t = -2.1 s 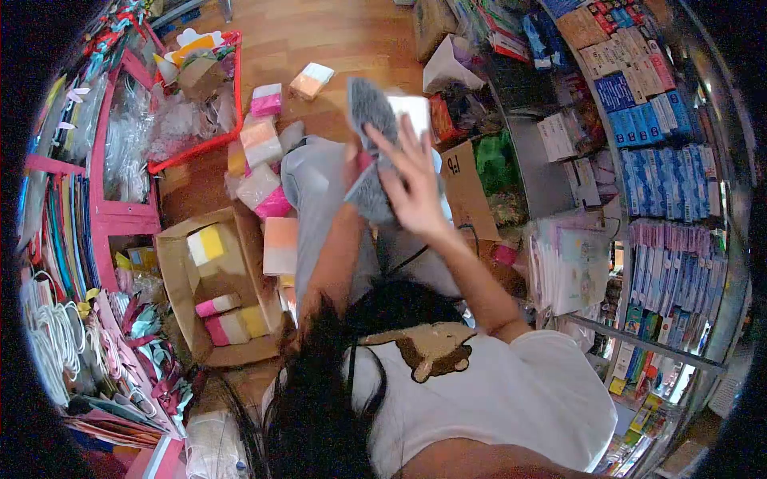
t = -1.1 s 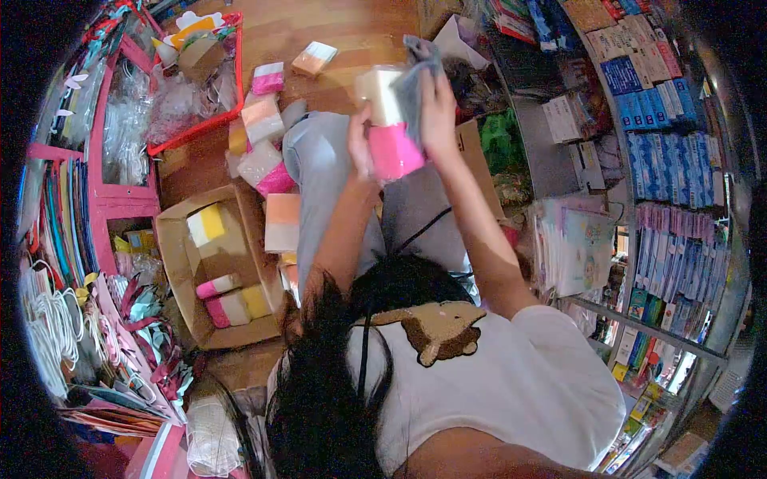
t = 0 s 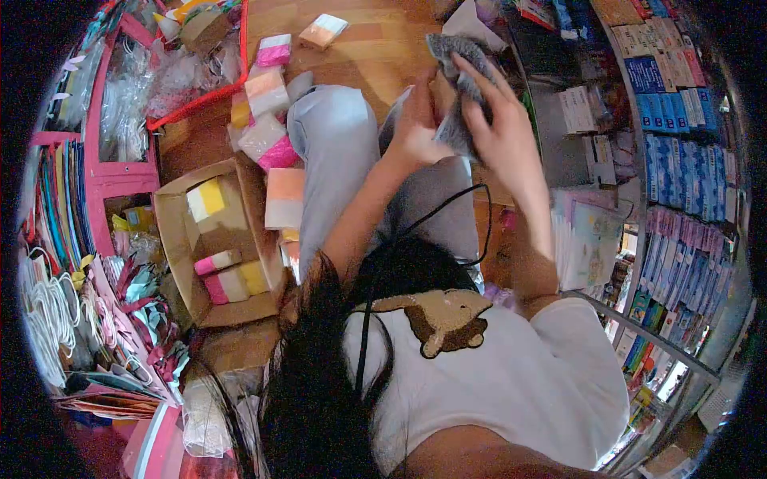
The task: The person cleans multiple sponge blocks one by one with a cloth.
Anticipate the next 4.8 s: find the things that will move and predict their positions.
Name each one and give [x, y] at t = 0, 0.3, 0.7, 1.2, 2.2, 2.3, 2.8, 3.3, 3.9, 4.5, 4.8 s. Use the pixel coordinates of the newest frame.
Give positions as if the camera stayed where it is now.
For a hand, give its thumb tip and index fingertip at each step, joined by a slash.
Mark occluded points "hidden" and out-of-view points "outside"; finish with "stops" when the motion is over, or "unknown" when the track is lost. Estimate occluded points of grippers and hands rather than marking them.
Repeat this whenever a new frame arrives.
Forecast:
gray cleaning cloth: [461, 86] [449, 66] [475, 93] [489, 96] [505, 77] [519, 85] [418, 59] [416, 93] [400, 112] [406, 107] [393, 102]
pink and cream sponge block: [446, 105] [467, 123] [457, 109] [447, 97] [439, 110] [435, 105] [424, 126] [420, 132] [424, 107] [394, 108] [396, 104]
left hand: [479, 144]/[442, 70] [473, 145]/[446, 79] [472, 140]/[443, 91] [459, 117]/[411, 77] [380, 77]/[429, 73] [369, 78]/[421, 68] [384, 82]/[431, 68] [377, 85]/[417, 71] [351, 83]/[400, 68] [351, 93]/[389, 81] [358, 76]/[397, 69]
right hand: [472, 98]/[462, 60] [455, 66]/[452, 54] [479, 84]/[474, 62] [484, 117]/[498, 91] [508, 90]/[501, 89] [539, 94]/[529, 86] [423, 58]/[424, 28] [399, 80]/[396, 43] [384, 135]/[372, 97] [400, 148]/[397, 108] [395, 44]/[388, 40]

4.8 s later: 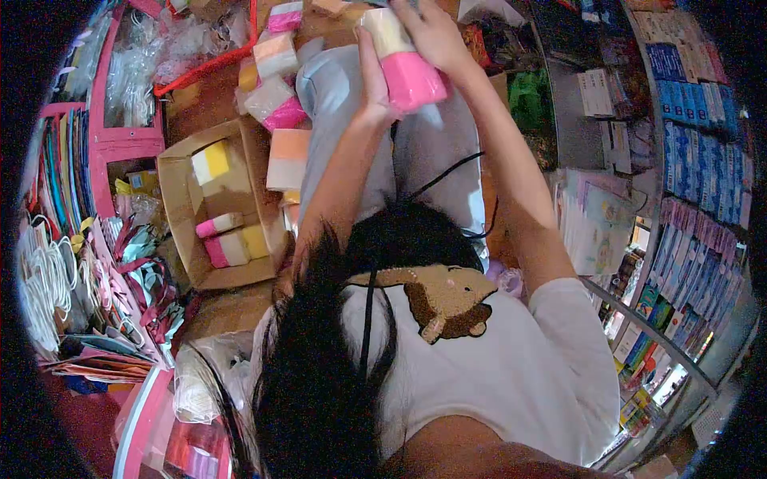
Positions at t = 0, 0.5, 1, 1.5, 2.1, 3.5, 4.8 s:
gray cleaning cloth: [397, 53] [376, 46] [367, 50] [254, 51] [311, 62] [321, 52] [343, 57]
pink and cream sponge block: [403, 60] [421, 68] [347, 52] [272, 98] [275, 169] [263, 177] [263, 177]
pink and white sponge block: [219, 225] [219, 225] [219, 225] [219, 225] [219, 225] [202, 215] [286, 54]
left hand: [362, 29]/[405, 25] [336, 43]/[384, 20] [299, 56]/[336, 16] [197, 108]/[235, 59] [301, 147]/[267, 143] [188, 244]/[191, 222] [257, 71]/[270, 59]
right hand: outside [339, 75]/[336, 39] [373, 87]/[373, 50] [299, 35]/[282, 11] [328, 33]/[319, 38] [324, 29]/[319, 28] outside

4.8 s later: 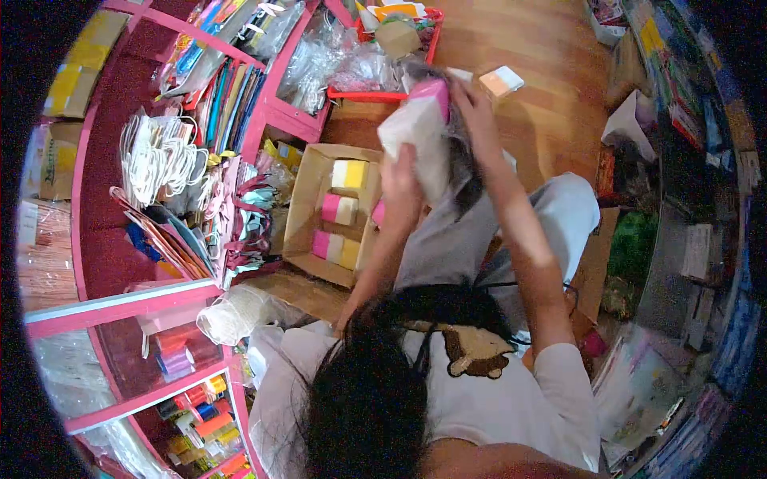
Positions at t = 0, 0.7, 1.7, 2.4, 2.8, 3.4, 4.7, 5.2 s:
gray cleaning cloth: [459, 150] [417, 155] [470, 130] [429, 156] [445, 167] [469, 121] [428, 166] [419, 171]
pink and white sponge block: [417, 132] [394, 113] [446, 123] [404, 126] [416, 123] [419, 125] [405, 82] [404, 91]
left hand: [390, 138]/[407, 129] [397, 133]/[406, 129] [417, 148]/[430, 151] [386, 151]/[396, 137] [385, 150]/[400, 130] [373, 133]/[397, 118] [387, 107]/[401, 108] [391, 114]/[405, 115]
right hand: [447, 91]/[439, 75] [432, 120]/[429, 97] [477, 92]/[471, 72] [446, 108]/[445, 86] [453, 99]/[449, 75] [486, 88]/[486, 67] [468, 121]/[461, 94] [451, 125]/[455, 103]

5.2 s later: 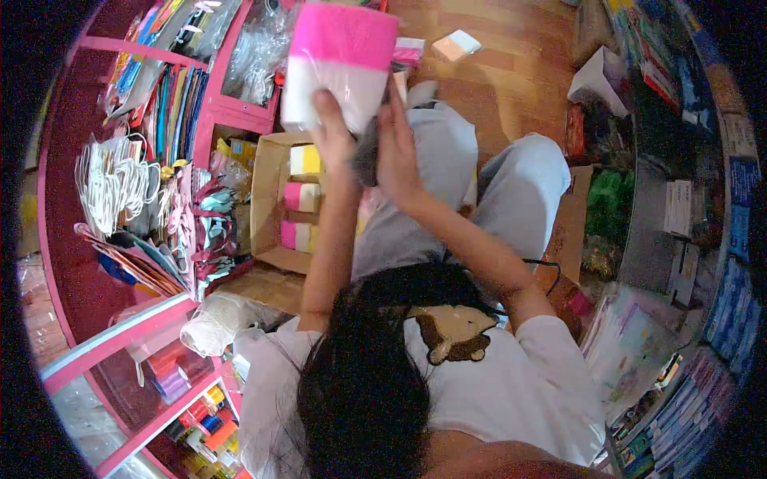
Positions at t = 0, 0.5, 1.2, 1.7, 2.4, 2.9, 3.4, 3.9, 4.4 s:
gray cleaning cloth: [367, 153] [379, 156] [404, 145] [324, 114] [319, 107] [303, 101] [339, 120] [331, 146] [297, 120]
pink and white sponge block: [339, 69] [343, 61] [405, 67] [384, 83] [377, 102] [373, 116] [378, 183] [379, 187] [339, 145]
left hand: [326, 97]/[346, 94] [338, 86]/[344, 82] [420, 149]/[359, 95] [321, 121]/[307, 94] [319, 91]/[318, 70] [312, 101]/[310, 72] [332, 120]/[348, 104] [344, 133]/[355, 109] [307, 106]/[301, 89]
right hand: [397, 99]/[400, 74] [395, 97]/[391, 74] [442, 67]/[388, 61] [404, 74]/[386, 71] [384, 91]/[384, 79] [376, 101]/[379, 84] [372, 168]/[365, 138] [371, 172]/[366, 148] [351, 169]/[337, 95]

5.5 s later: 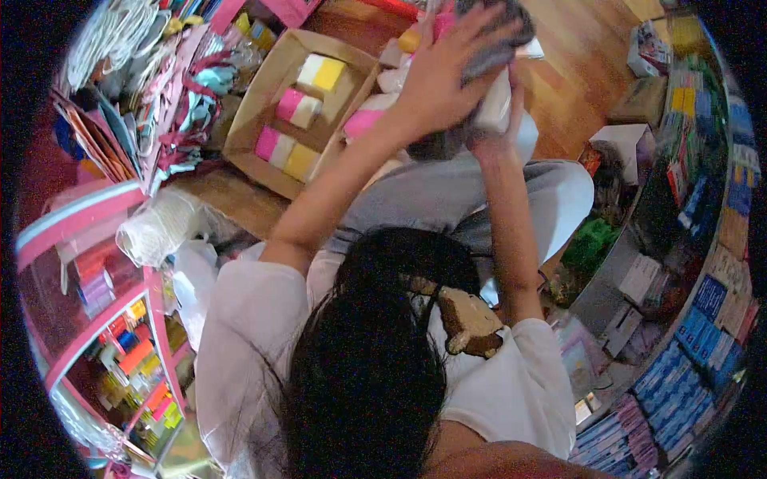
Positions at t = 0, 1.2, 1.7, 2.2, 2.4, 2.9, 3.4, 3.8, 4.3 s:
gray cleaning cloth: [473, 72] [297, 126] [338, 106] [380, 94] [380, 88] [383, 80] [359, 57] [466, 70] [612, 114]
pink and white sponge block: [485, 90] [413, 94] [395, 88] [402, 101] [405, 106] [412, 119] stops
yellow and white sponge block: [304, 163] [304, 163] [304, 163] [304, 163] [304, 162] [297, 119] [340, 83] [418, 44] [570, 79]
left hand: [485, 73]/[504, 27] [276, 106]/[283, 109] [310, 89]/[318, 82] [305, 134]/[292, 144] [316, 153]/[301, 164] [288, 125]/[297, 120] [324, 76]/[355, 60] [403, 32]/[452, 38] [551, 62]/[575, 85]
right hand: [518, 73]/[479, 54] [382, 88]/[408, 65] [363, 69]/[366, 79] [379, 66]/[383, 63] [385, 61]/[386, 60] [390, 55]/[388, 54] [365, 95]/[353, 60] [467, 114]/[455, 61] [595, 135]/[610, 96]

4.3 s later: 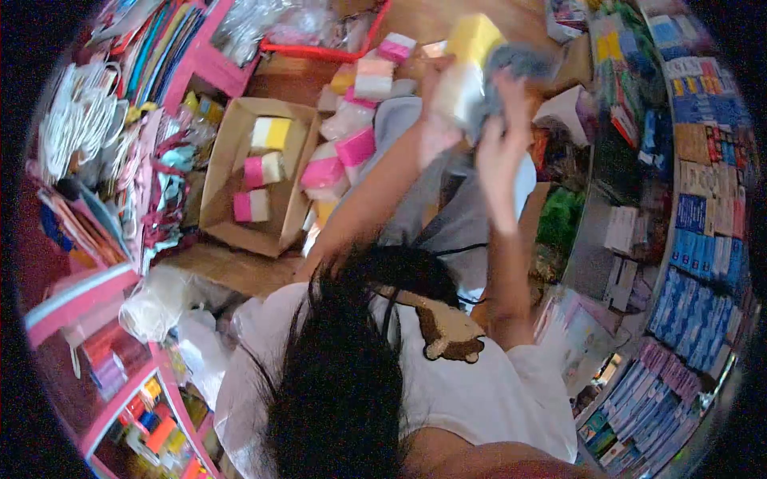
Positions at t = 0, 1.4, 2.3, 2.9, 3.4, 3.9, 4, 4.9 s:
gray cleaning cloth: [509, 86] [515, 101] [489, 133] [509, 164] [433, 99] [424, 106] [449, 108] [496, 167]
yellow and white sponge block: [466, 72] [479, 106] [466, 92] [456, 105] [430, 91] [425, 94] [418, 95] [442, 95]
left hand: [448, 64]/[476, 75] [487, 106]/[480, 74] [473, 97]/[476, 69] [431, 71]/[469, 76] [406, 69]/[447, 71] [402, 83]/[438, 71] [404, 66]/[451, 70] [432, 75]/[450, 74]
right hand: [501, 111]/[501, 71] [510, 73]/[524, 58] [490, 115]/[495, 106] [513, 129]/[514, 127] [433, 133]/[427, 101] [421, 134]/[420, 102] [440, 126]/[442, 93] [514, 126]/[489, 114]

